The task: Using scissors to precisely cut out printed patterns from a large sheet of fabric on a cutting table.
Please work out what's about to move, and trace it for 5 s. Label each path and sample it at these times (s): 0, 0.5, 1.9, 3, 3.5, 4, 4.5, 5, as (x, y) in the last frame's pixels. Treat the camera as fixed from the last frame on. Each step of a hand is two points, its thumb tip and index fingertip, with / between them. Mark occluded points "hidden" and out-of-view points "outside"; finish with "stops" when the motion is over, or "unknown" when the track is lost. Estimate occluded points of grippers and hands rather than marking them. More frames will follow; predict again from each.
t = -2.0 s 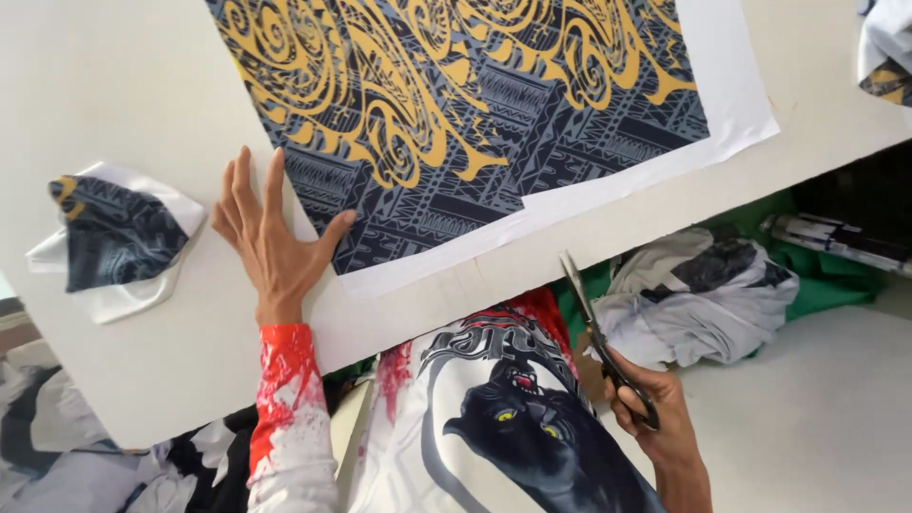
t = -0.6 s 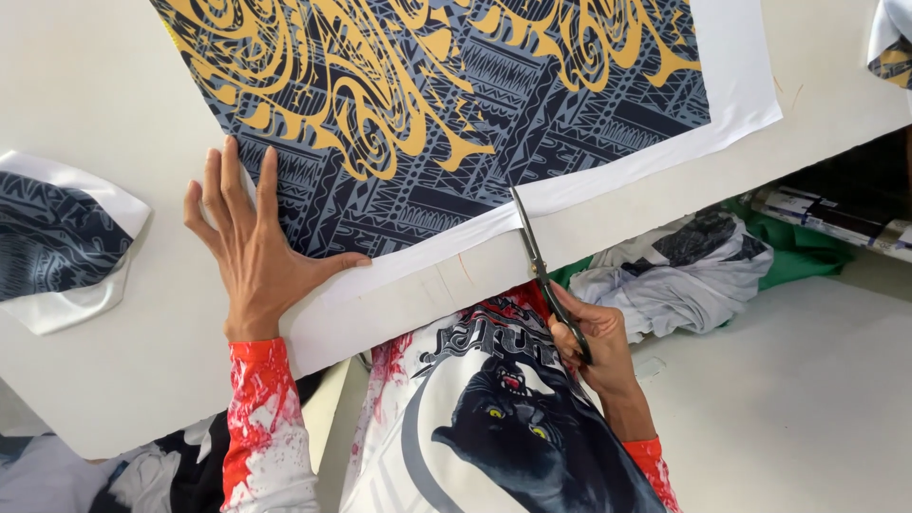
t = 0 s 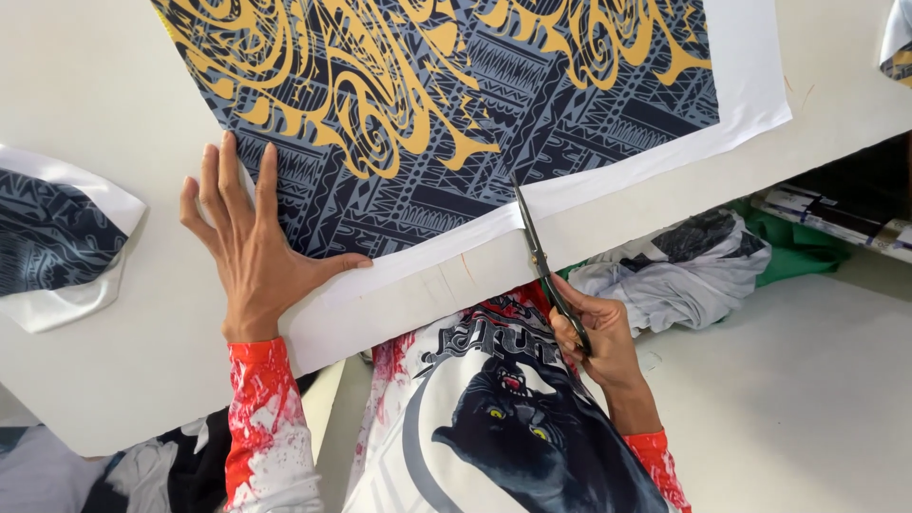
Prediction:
black-handled scissors: (546, 275) (540, 256) (532, 252) (544, 250) (539, 232) (533, 222) (527, 207) (519, 177)
left hand: (376, 254)/(271, 145) (375, 252)/(270, 144) (541, 188)/(552, 123) (517, 229)/(522, 210) (519, 233)/(522, 217) (517, 231)/(521, 217) stops
right hand: (553, 323)/(554, 277) (549, 317)/(551, 265) (541, 308)/(544, 258) (561, 305)/(555, 265) (555, 284)/(549, 245) (544, 283)/(546, 240) (534, 263)/(539, 221) (528, 238)/(533, 197)

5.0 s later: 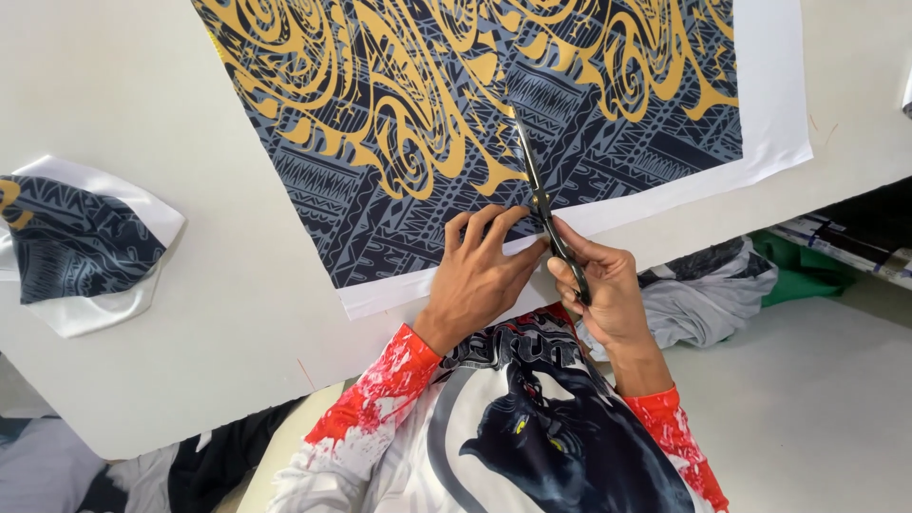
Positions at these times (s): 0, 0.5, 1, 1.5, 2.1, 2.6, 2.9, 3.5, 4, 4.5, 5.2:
black-handled scissors: (543, 205) (538, 187) (531, 157) (529, 150) (527, 135) (520, 125) (516, 104) (506, 78) (502, 53) (495, 33) (486, 5)
right hand: (550, 265)/(555, 225) (546, 245)/(551, 204) (539, 221)/(542, 180) (548, 213)/(543, 177) (543, 190)/(538, 154) (529, 190)/(534, 150) (530, 166)/(530, 129) (521, 144)/(522, 107) (516, 119)/(516, 85) (513, 88)/(509, 63) (496, 63)/(499, 30)

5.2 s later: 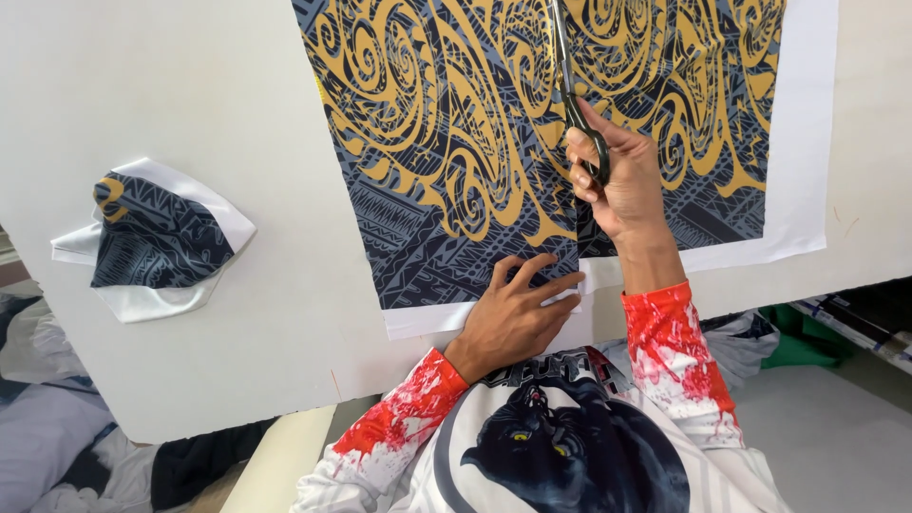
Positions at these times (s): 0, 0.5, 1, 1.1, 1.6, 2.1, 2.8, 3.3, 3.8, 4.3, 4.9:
black-handled scissors: (569, 83) (566, 60) (567, 24) (564, 22) (570, 10) outside outside outside outside outside outside
right hand: (570, 134)/(574, 103) (571, 111)/(569, 78) (577, 71)/(589, 91) (572, 72)/(574, 57) (572, 37)/(571, 44) (573, 6)/(589, 35) outside outside outside outside outside

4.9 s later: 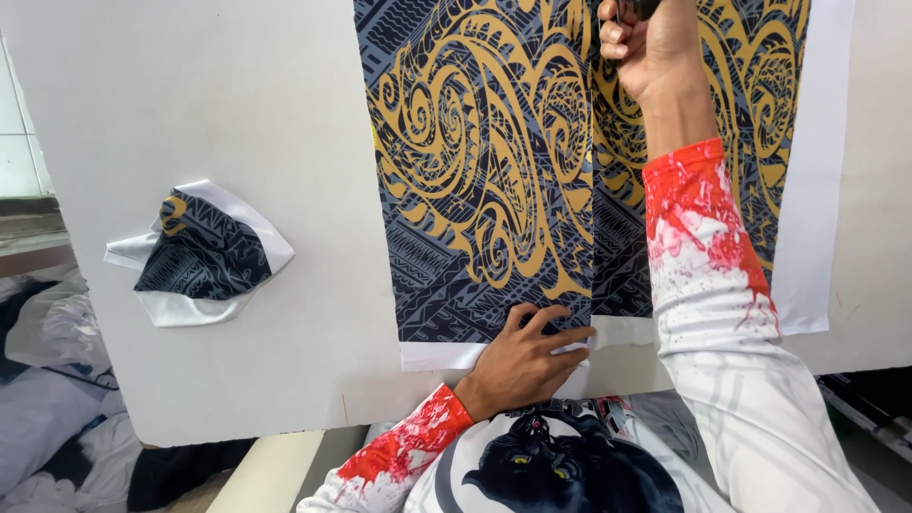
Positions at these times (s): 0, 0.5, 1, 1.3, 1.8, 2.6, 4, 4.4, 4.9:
black-handled scissors: (631, 7) outside outside (583, 44) (713, 278) (814, 310) (711, 332) (715, 331) (720, 339)
navy and gold printed fabric panel: (482, 128) (482, 128) (482, 121) (475, 123) (259, 198) (240, 102) stops
navy and gold printed fabric with wide white border: (715, 114) (715, 114) (715, 114) (715, 114) (715, 114) (635, 233) (546, 157) (569, 132) (569, 132)
left hand: (576, 364)/(584, 355) (575, 364)/(584, 358) (575, 363)/(589, 350) (495, 289)/(459, 248) (182, 315)/(139, 311) (575, 322)/(581, 280) outside outside outside
right hand: outside outside outside (595, 56)/(570, 29) (672, 325)/(713, 296) (763, 341)/(811, 327) (670, 367)/(718, 349) (670, 365)/(719, 347) (673, 361)/(727, 346)

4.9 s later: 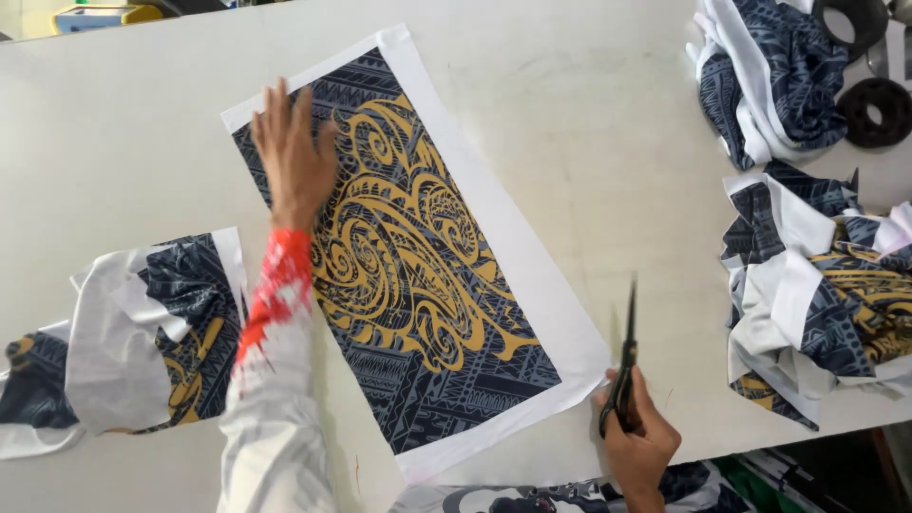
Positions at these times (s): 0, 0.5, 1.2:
black-handled scissors: (627, 359) (646, 425) (613, 491)
left hand: (334, 122)/(314, 91) (521, 423)/(529, 416) (539, 431)/(545, 421)
right hand: (600, 396)/(635, 363) (622, 477)/(655, 438) outside/(626, 503)

